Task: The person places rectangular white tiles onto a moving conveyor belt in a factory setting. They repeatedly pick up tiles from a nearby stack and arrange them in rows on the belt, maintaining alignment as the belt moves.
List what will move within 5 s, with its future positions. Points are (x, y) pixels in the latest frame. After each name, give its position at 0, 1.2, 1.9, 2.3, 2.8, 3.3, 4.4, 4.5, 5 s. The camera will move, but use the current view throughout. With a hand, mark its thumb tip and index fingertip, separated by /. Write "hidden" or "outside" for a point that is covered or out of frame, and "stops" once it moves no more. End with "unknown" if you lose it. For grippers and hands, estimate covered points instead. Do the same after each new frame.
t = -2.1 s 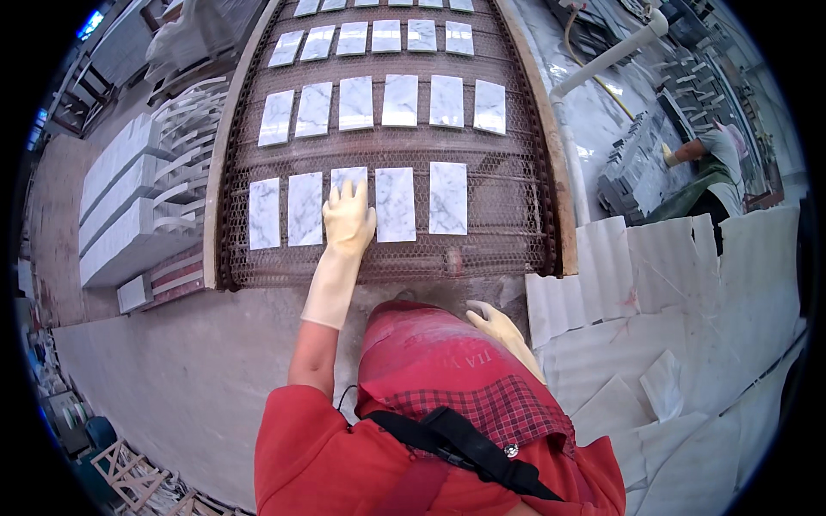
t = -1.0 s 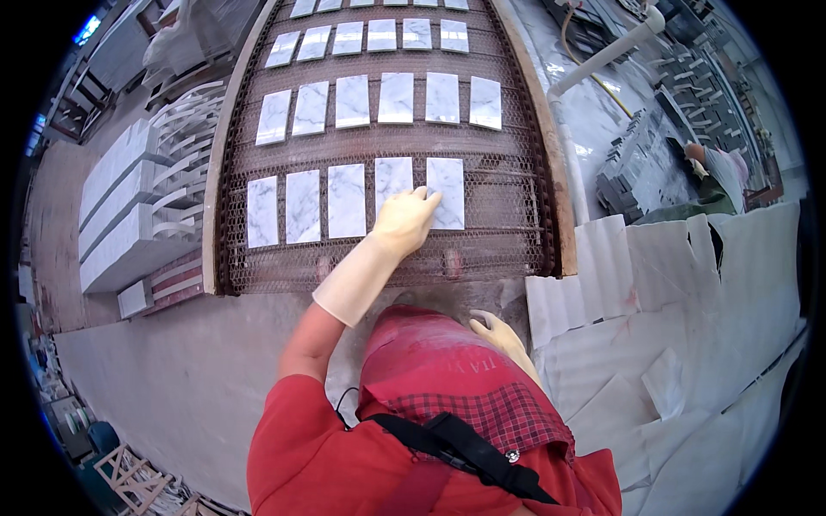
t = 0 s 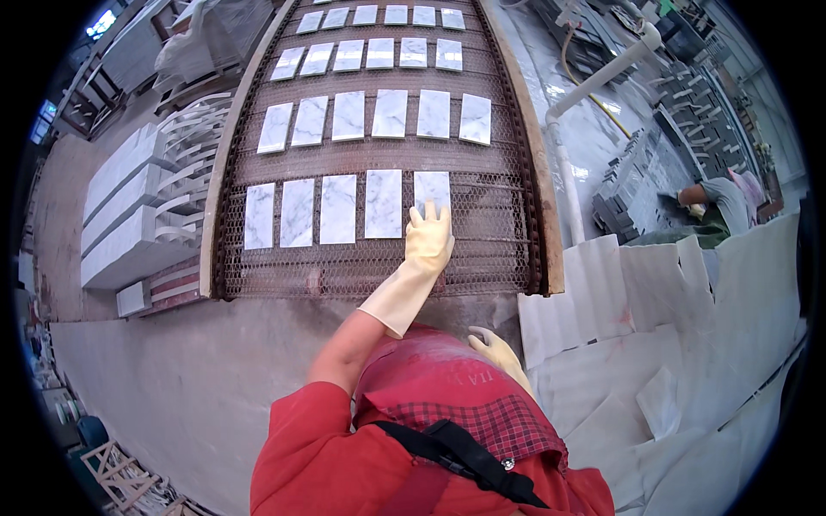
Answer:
left hand: (447, 240)/(442, 211) (339, 360)/(331, 345) (262, 408)/(255, 400) (172, 384)/(168, 378) (148, 360)/(147, 353) (141, 322)/(141, 320) (153, 290)/(151, 284) (153, 293)/(147, 284) (155, 306)/(147, 292)
right hand: (471, 337)/(473, 327) (422, 328)/(428, 327) (335, 321)/(343, 321) (238, 306)/(249, 307) (225, 312)/(236, 312) (172, 311)/(182, 308) (171, 307)/(183, 309) (170, 305)/(182, 307) (165, 300)/(175, 301)

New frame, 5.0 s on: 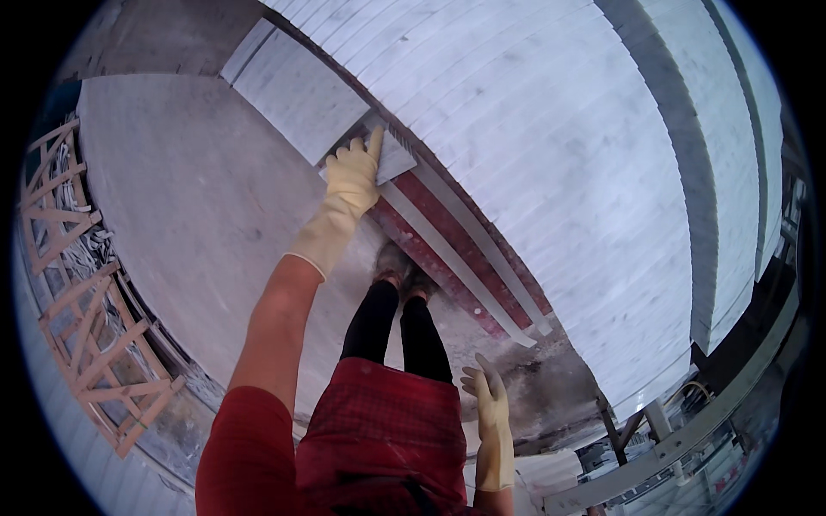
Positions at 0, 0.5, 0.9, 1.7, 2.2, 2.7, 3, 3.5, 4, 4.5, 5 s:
stack of white marble tiles: (374, 160) (416, 276) (424, 365) (438, 377) (441, 365) (445, 359) (444, 363) (436, 375) (437, 478) outside outside
stack of white marble tiles: hidden (337, 127) (337, 127) (328, 126) (339, 121) (343, 123) (346, 127) (348, 131) (372, 273) (327, 428) outside
left hand: (372, 191)/(375, 131) (418, 292)/(397, 241) (431, 377)/(412, 328) (364, 117)/(368, 108) (356, 141)/(339, 98) (351, 149)/(343, 91) (353, 151)/(339, 94) (359, 157)/(337, 101) (377, 286)/(360, 236) (340, 442)/(333, 372) outside/(421, 493)
right hand: (479, 370)/(478, 356) (443, 309)/(456, 288) (448, 347)/(429, 319) (466, 367)/(443, 330) (475, 355)/(448, 317) (482, 349)/(454, 316) (477, 354)/(449, 319) (470, 367)/(440, 328) (486, 448)/(444, 379) outside/(524, 515) outside

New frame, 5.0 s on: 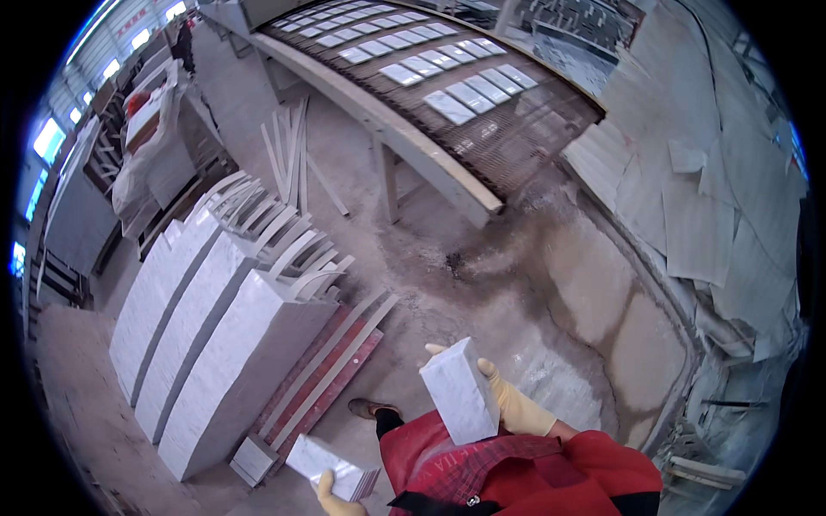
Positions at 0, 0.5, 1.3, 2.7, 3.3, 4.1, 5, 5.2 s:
stack of white marble tiles: (461, 391) (632, 330) (646, 198) (597, 85) (575, 94) (571, 114) (585, 100) (585, 101)
stack of white marble tiles: (330, 468) (502, 327) (519, 155) stops
left hand: (330, 466)/(324, 454) (492, 341)/(468, 312) (519, 157)/(491, 152) (551, 140)/(534, 128) (559, 134)/(553, 145) (564, 155)/(549, 165) (564, 147)/(551, 150) (567, 147)/(553, 148)
right hand: (484, 362)/(430, 349) (635, 323)/(590, 289) (658, 203)/(628, 185) (582, 99)/(567, 109) (545, 114)/(535, 127) (559, 133)/(558, 136) stops

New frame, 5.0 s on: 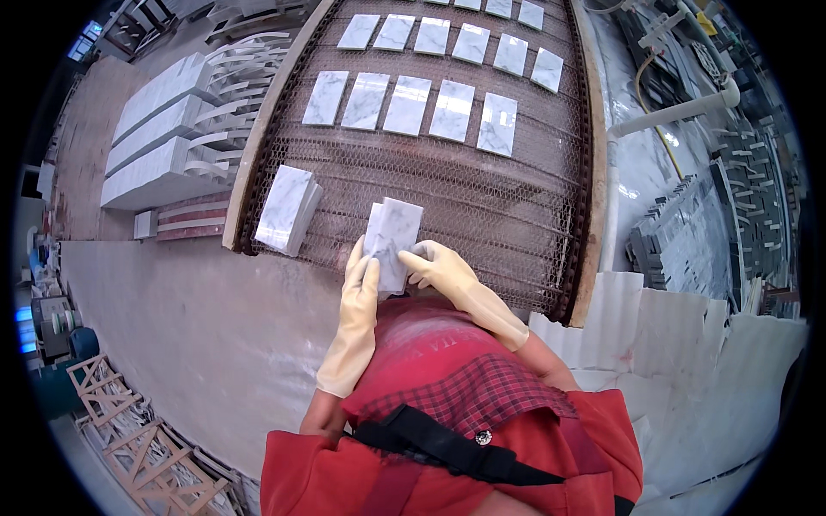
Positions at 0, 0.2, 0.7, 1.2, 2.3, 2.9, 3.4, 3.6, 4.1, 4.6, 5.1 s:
white marble tile: (399, 243) (404, 245) (483, 192) (535, 138) stops
white marble tile: hidden hidden hidden hidden hidden (438, 272) (447, 222) (448, 224) (444, 217) stops
white marble tile: hidden hidden hidden hidden hidden hidden hidden hidden (456, 288) (512, 242) (519, 246)
white marble tile: hidden hidden hidden hidden (379, 229) (416, 267) (376, 268) (378, 272) (436, 281) (423, 282) (412, 284)
left hand: (374, 262)/(374, 247) (379, 267)/(379, 249) (402, 282)/(373, 235) (402, 284)/(372, 236) (393, 256)/(357, 211) (426, 297)/(399, 240) (392, 290)/(361, 246) (393, 296)/(363, 251) (440, 313)/(427, 263) (428, 312)/(410, 268) (420, 313)/(401, 270)
right hand: (402, 255)/(409, 261) (407, 247)/(413, 251) (497, 185)/(501, 190) (542, 131)/(547, 138) (442, 280)/(432, 270) (429, 267)/(419, 253) (449, 217)/(459, 204) (461, 227)/(472, 214) (449, 274)/(439, 260) (518, 229)/(527, 216) (526, 241)/(534, 229)

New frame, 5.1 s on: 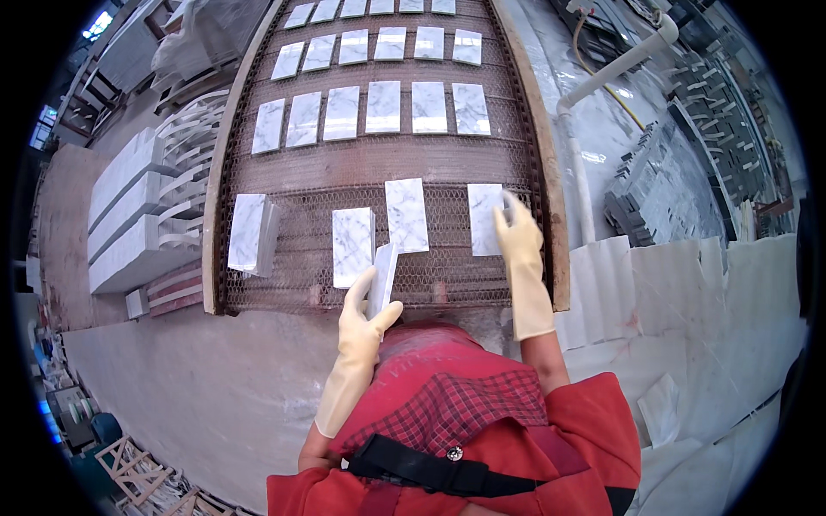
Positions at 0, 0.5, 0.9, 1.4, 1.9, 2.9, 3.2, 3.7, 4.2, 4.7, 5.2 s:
stack of white marble tiles: (354, 246) (354, 246) (354, 241) (356, 238) (357, 237) (330, 260) (330, 258) (326, 258) (417, 289) (488, 300) (486, 299)
white marble tile: (382, 280) (398, 265) (444, 219) (422, 221) (443, 212) stops
white marble tile: hidden hidden hidden hidden hidden (364, 241) (364, 241) (364, 241) (364, 241) (360, 233) (354, 207)
left hand: (398, 307)/(370, 271) (409, 292)/(381, 255) (372, 258)/(338, 229) (380, 258)/(349, 218) (375, 261)/(351, 216) (354, 277)/(321, 240) (355, 276)/(322, 240) (347, 275)/(313, 240) (426, 307)/(413, 266) (370, 253)/(353, 222) (368, 216)/(345, 188)
right hand: (491, 212)/(497, 198) (402, 268)/(399, 258) (446, 215)/(452, 197) (430, 212)/(436, 194) (441, 204)/(450, 186) (443, 203)/(449, 189) (453, 205)/(460, 191) (403, 289)/(401, 269) (420, 285)/(421, 276) (487, 308)/(503, 293) (482, 311)/(499, 290)

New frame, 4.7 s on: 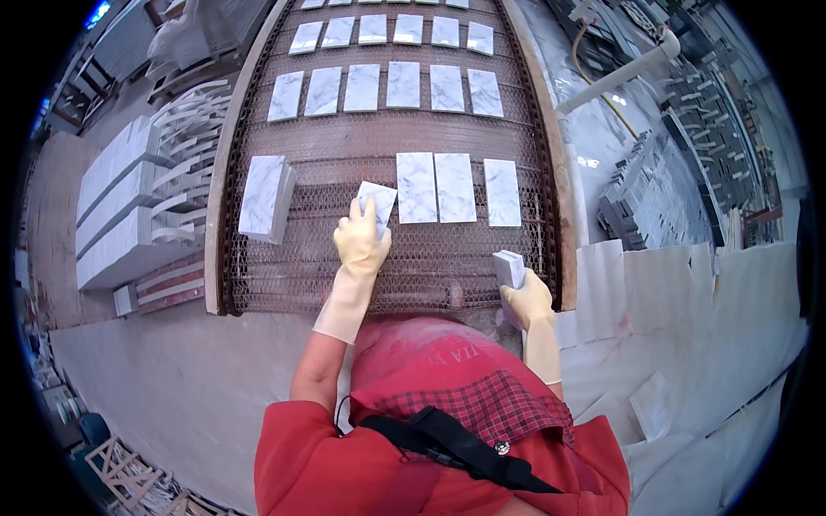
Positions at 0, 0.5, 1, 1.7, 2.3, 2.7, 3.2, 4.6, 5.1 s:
white marble tile: (372, 213) (366, 185) (360, 185) (358, 187) (358, 187) (358, 187) (358, 187) (367, 181) (366, 185)
left hand: (384, 231)/(368, 197) (382, 194)/(361, 163) (390, 193)/(374, 167) (426, 190)/(408, 158) (473, 210)/(467, 180) (469, 203)/(470, 174) (447, 188)/(435, 163) (380, 197)/(372, 174) (302, 197)/(272, 164)
right hand: (504, 287)/(518, 273) (498, 291)/(514, 271) (500, 290)/(513, 270) (497, 287)/(510, 267) (497, 285)/(510, 265) (495, 285)/(509, 265) (495, 284)/(510, 263) (500, 278)/(521, 255) (499, 283)/(520, 264)

